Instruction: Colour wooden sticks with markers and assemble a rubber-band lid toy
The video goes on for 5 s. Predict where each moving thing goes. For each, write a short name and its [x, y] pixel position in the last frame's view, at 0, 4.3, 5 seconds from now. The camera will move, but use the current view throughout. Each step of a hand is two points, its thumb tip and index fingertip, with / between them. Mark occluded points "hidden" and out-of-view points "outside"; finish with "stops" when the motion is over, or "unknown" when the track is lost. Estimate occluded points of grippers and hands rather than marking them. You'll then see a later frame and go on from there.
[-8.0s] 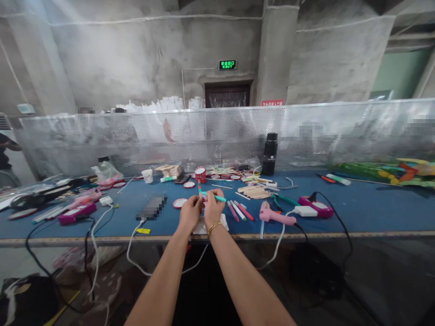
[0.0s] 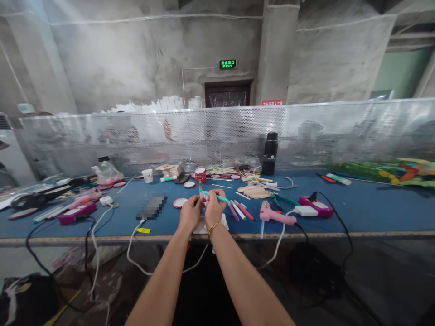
teal marker: hidden [216, 193] [258, 202]

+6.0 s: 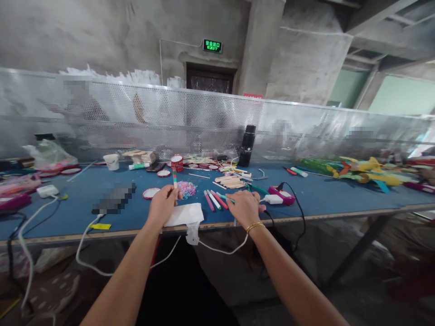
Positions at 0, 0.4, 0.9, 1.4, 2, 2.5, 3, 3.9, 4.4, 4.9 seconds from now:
teal marker: [228, 199] [219, 198] stops
pink hot glue gun: [251, 205] [251, 205] [251, 205] [246, 199] [267, 190] [202, 192] [211, 190] [194, 166] [189, 160] [191, 158]
left hand: [180, 186]/[179, 194] [178, 190]/[180, 196] [178, 188]/[179, 194] [178, 188]/[179, 194] [179, 186]/[179, 194] [182, 190]/[181, 189] [186, 189]/[185, 186] [176, 179]/[178, 183] [171, 172]/[172, 178] [169, 166]/[168, 172]
right hand: [229, 199]/[226, 196] [223, 197]/[222, 197] [250, 192]/[250, 190] [250, 204]/[247, 201] [249, 197]/[232, 198] [204, 200]/[197, 204] [201, 196]/[202, 199] unknown

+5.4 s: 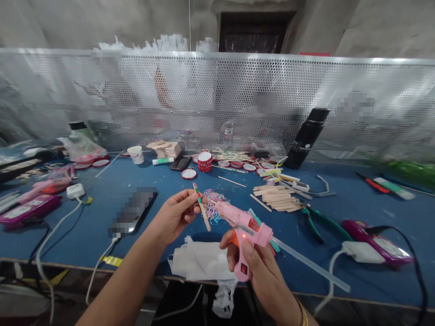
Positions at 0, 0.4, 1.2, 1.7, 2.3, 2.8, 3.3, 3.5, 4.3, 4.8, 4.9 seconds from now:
pink hot glue gun: [245, 230] [240, 230] [240, 235] [239, 235] [240, 235] [239, 235] [239, 236] [241, 236] [242, 240] stops
right hand: [242, 237]/[223, 249] [239, 233]/[220, 247] [238, 240]/[223, 257] [236, 242]/[223, 258] [236, 242]/[225, 262] [236, 242]/[227, 263] [237, 244]/[229, 268] [237, 243]/[230, 267] [238, 249]/[232, 271] [240, 249]/[235, 275] [240, 250]/[236, 276]

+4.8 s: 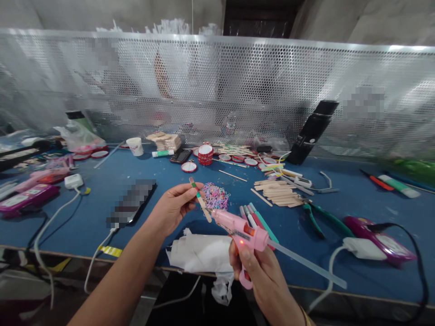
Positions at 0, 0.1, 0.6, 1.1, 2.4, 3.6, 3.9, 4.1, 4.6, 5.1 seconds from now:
colour-striped wooden stick: [200, 200] [200, 199] [199, 198] [199, 197] [197, 191] [151, 190] [151, 196] [159, 217] [161, 229] [209, 181]
pink hot glue gun: [243, 235] [243, 236] [245, 238] [248, 241] [304, 246] [288, 251] [287, 251] stops
left hand: [200, 189]/[200, 186] [200, 189]/[200, 186] [200, 188]/[198, 185] [197, 187]/[197, 184] [195, 182]/[193, 178] [145, 179]/[145, 175] [144, 183]/[145, 180] [158, 198]/[165, 188] [166, 207]/[175, 200] [172, 196]/[165, 184]
right hand: [239, 243]/[233, 268] [239, 244]/[233, 269] [242, 247]/[237, 272] [243, 249]/[240, 274] [288, 261]/[279, 244] [259, 233]/[254, 221] [182, 197]/[180, 194] [166, 175]/[163, 172] [165, 206]/[167, 199] [221, 164]/[224, 162]

